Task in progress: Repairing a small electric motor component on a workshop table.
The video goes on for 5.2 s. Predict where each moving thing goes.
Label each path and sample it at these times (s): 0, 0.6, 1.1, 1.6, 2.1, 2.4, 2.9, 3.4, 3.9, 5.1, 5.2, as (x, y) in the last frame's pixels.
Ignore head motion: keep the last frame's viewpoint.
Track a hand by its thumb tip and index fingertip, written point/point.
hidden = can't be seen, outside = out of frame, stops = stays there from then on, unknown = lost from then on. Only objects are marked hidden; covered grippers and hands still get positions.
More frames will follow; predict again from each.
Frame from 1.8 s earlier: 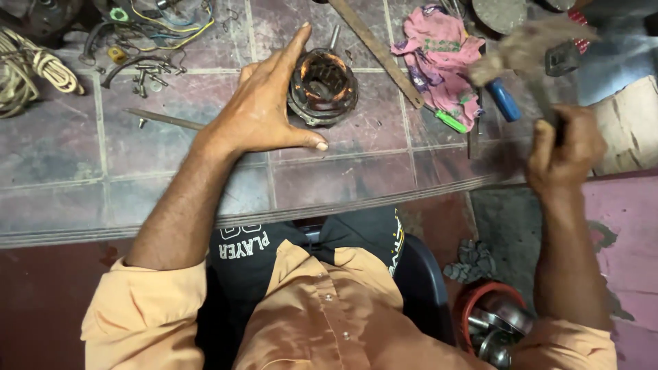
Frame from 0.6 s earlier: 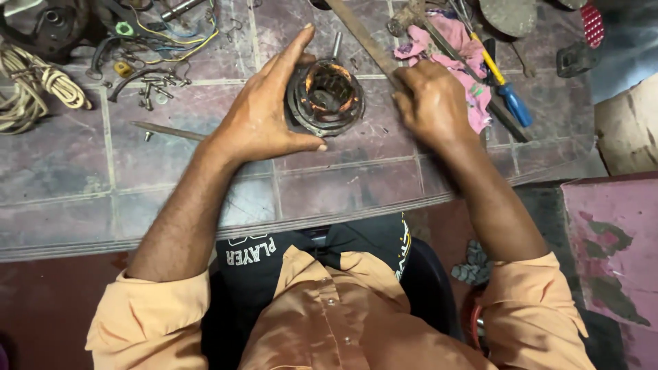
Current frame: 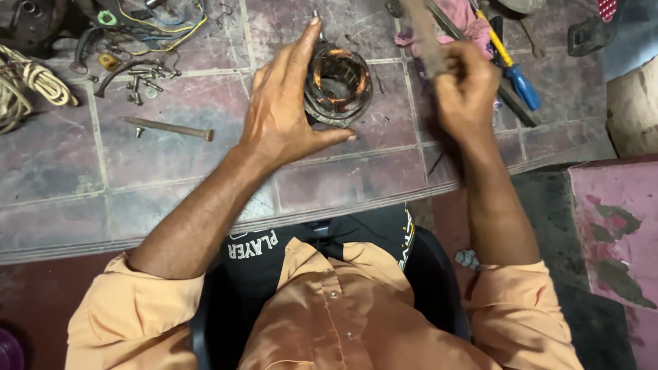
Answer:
motor stator with copper windings: (337, 84) (337, 88) (328, 68) (315, 57) (313, 50) (332, 65) (342, 66) (342, 68) (344, 69) (337, 39) (338, 40)
rusty flat hacksaw blade: (424, 29) (460, 85) (429, 46) (471, 30) (455, 24) (450, 26) (455, 31) (456, 34) stops
left hand: (347, 141)/(310, 20) (336, 151)/(327, 32) (335, 106)/outside (313, 82)/outside (311, 83)/outside (334, 119)/outside (339, 132)/outside (340, 131)/(335, 1) (336, 130)/(341, 2) (339, 55)/outside (338, 57)/outside
right hand: (448, 74)/(441, 58) (450, 144)/(458, 114) (425, 86)/(424, 58) (451, 58)/(472, 22) (435, 59)/(456, 26) (433, 60)/(451, 28) (439, 56)/(465, 22) (434, 57)/(470, 22) (434, 58)/(466, 24) (427, 64)/(455, 29) (426, 65)/(454, 32)

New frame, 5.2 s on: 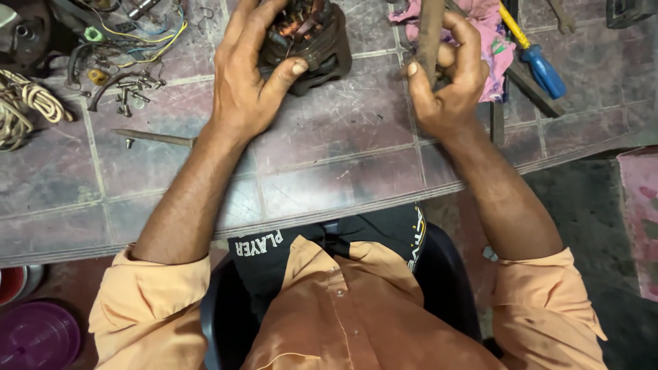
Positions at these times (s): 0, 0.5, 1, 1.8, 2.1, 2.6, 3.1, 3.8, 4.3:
motor stator with copper windings: (308, 44) (332, 57) (301, 32) outside (273, 23) (268, 72) stops
rusty flat hacksaw blade: (431, 31) (438, 27) (450, 18) (434, 20) (430, 18) (421, 25) (421, 17) (421, 19) (418, 22)
left hand: (308, 64)/(278, 4) (330, 114)/(315, 8) (343, 80)/(362, 52) outside (312, 47)/outside (303, 118)/(236, 57) (289, 115)/(229, 55) (260, 103)/(229, 62) (259, 106)/(220, 56)
right hand: (418, 59)/(444, 20) (424, 56)/(452, 17) (434, 44)/(464, 8) (423, 46)/(449, 7) (420, 46)/(445, 7) (412, 56)/(431, 16) (412, 57)/(432, 19) (413, 58)/(430, 22) (410, 62)/(426, 24)

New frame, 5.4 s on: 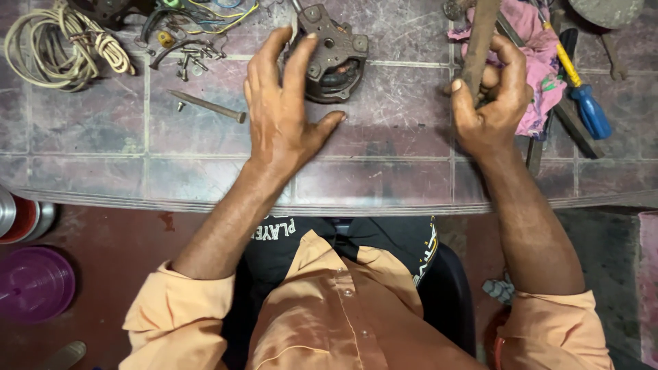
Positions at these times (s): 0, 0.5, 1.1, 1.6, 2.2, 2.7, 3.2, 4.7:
motor stator with copper windings: (330, 57) (339, 51) (361, 51) (362, 56) (354, 32) (359, 28) (367, 36) (371, 40)
rusty flat hacksaw blade: (480, 41) (489, 32) (491, 27) (489, 33) (490, 35) (504, 37) (422, 44) (391, 68)
left hand: (341, 114)/(307, 34) (344, 88)/(330, 1) (395, 39)/outside (395, 7)/(361, 0) outside (365, 68)/outside (387, 85)/(371, 22) (369, 67)/(368, 56)
right hand: (463, 76)/(490, 43) (470, 70)/(498, 35) (473, 64)/(502, 30) (471, 67)/(500, 31) (473, 65)/(503, 31) (484, 70)/(514, 38) (421, 107)/(447, 54) (407, 168)/(413, 118)

